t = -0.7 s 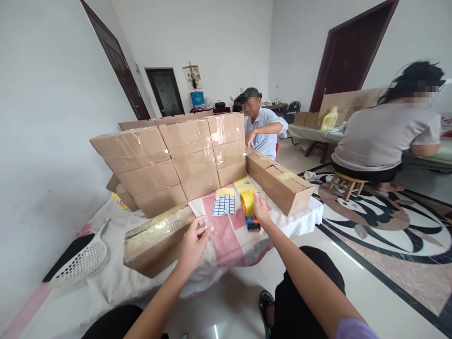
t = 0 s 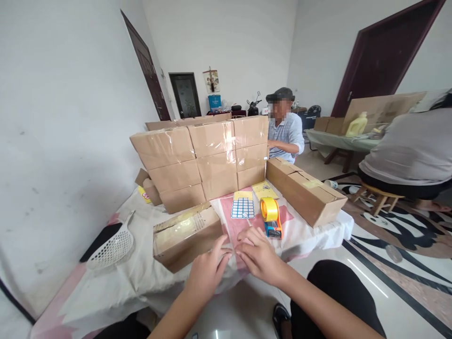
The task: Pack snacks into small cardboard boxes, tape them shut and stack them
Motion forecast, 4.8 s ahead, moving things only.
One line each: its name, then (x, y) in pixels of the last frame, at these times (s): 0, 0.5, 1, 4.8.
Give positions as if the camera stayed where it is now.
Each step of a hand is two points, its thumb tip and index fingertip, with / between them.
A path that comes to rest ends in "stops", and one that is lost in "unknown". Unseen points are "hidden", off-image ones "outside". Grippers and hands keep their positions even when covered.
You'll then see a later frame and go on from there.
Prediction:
small cardboard box: (188, 236) (189, 235) (193, 237) (318, 201)
strip of clear tape: (232, 248) (212, 218) (184, 220) hidden
left hand: (227, 254)/(225, 239) (175, 228)/(180, 222) (174, 230)/(182, 221) (38, 271)/(20, 283)
right hand: (240, 251)/(235, 254) (211, 221)/(213, 229) (186, 220)/(189, 217) (194, 283)/(185, 249)

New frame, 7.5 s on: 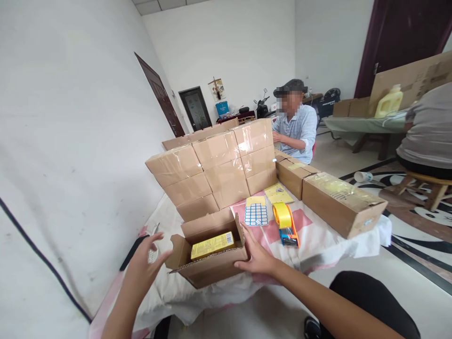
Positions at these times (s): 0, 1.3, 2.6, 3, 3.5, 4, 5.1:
tape dispenser with yellow tape roll: (285, 223) (285, 223) (268, 241) (276, 229) (277, 210) (282, 216) (322, 216)
small cardboard box: (210, 252) (211, 257) (210, 243) stops
strip of clear tape: hidden hidden hidden hidden (276, 242) (287, 253) (267, 238)
left hand: (173, 249)/(168, 234) (218, 257)/(215, 240) (264, 243)/(252, 214) (272, 236)/(271, 227) (275, 234)/(277, 236) (289, 248)/(290, 249) (264, 234)/(265, 236)
right hand: (236, 267)/(239, 224) (288, 215)/(295, 204) (273, 223)/(267, 235) (278, 217)/(269, 220) (275, 206)/(272, 207) (277, 201)/(278, 205) (329, 197)/(323, 201)

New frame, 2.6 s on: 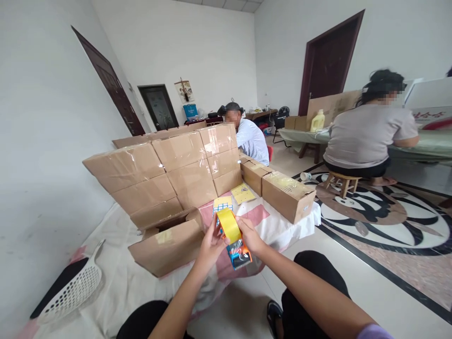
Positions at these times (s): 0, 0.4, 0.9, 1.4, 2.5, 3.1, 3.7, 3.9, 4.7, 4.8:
tape dispenser with yellow tape roll: (232, 235) (239, 223) (240, 205) (244, 210) (276, 206) (250, 211) stops
strip of clear tape: hidden hidden (238, 234) (248, 243) (230, 232) (217, 230) (221, 232) (209, 233) (170, 229) (172, 229)
left hand: (227, 236)/(217, 211) (234, 229)/(235, 221) (237, 226)/(239, 228) (249, 237)/(250, 239) (228, 228)/(229, 230) (215, 223)/(217, 236) (173, 225)/(170, 214) (158, 231)/(151, 213) (175, 245)/(165, 222) (173, 246)/(169, 224)
right hand: (234, 216)/(230, 228) (239, 210)/(232, 214) (237, 200)/(236, 203) (239, 196)/(241, 200) (278, 189)/(275, 194) (239, 208)/(244, 203) (225, 224)/(224, 228) (216, 221)/(216, 227) (172, 223)/(172, 226) (172, 224)/(174, 226)

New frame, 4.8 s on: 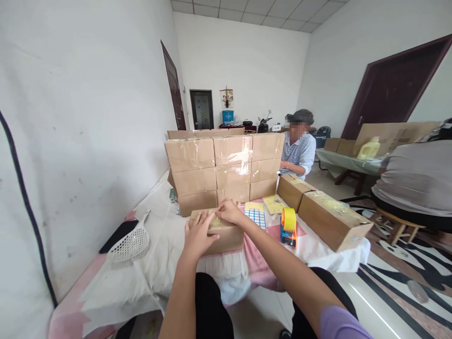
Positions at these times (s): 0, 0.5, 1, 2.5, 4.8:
small cardboard box: (218, 232) (219, 229) (242, 227) (329, 218) (332, 218)
strip of clear tape: (215, 218) (218, 217) (242, 212) hidden hidden
left hand: (216, 233)/(214, 213) (215, 234)/(220, 218) (241, 236)/(244, 220) (259, 251)/(251, 260) (175, 216)/(174, 213)
right hand: (216, 214)/(217, 216) (231, 217)/(235, 206) (258, 254)/(266, 216) (339, 234)/(360, 219) unknown

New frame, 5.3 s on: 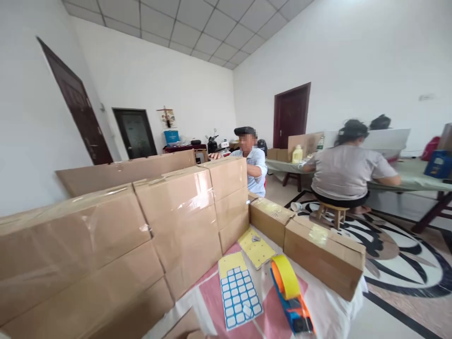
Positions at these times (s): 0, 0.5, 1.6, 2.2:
small cardboard box: (185, 329) outside outside hidden
right hand: outside/(204, 292) outside/(205, 334) outside outside

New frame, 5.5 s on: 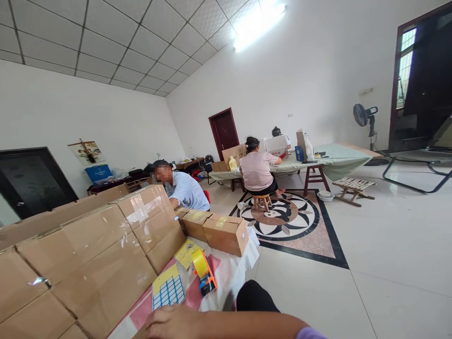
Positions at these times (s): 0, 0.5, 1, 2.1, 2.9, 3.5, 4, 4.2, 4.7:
tape dispenser with yellow tape roll: (203, 271) (199, 266) (199, 272) (188, 277) (207, 277) (202, 268) stops
strip of clear tape: hidden hidden hidden (189, 297) (210, 319) (180, 315) (179, 312) (178, 313) (175, 314)
right hand: outside (191, 264)/(191, 254) (191, 269)/(196, 269) (190, 259)/(193, 276) (204, 241)/(204, 257) (195, 264)/(199, 255) (176, 313)/(182, 317) (175, 317)/(183, 316) (173, 318)/(177, 314)

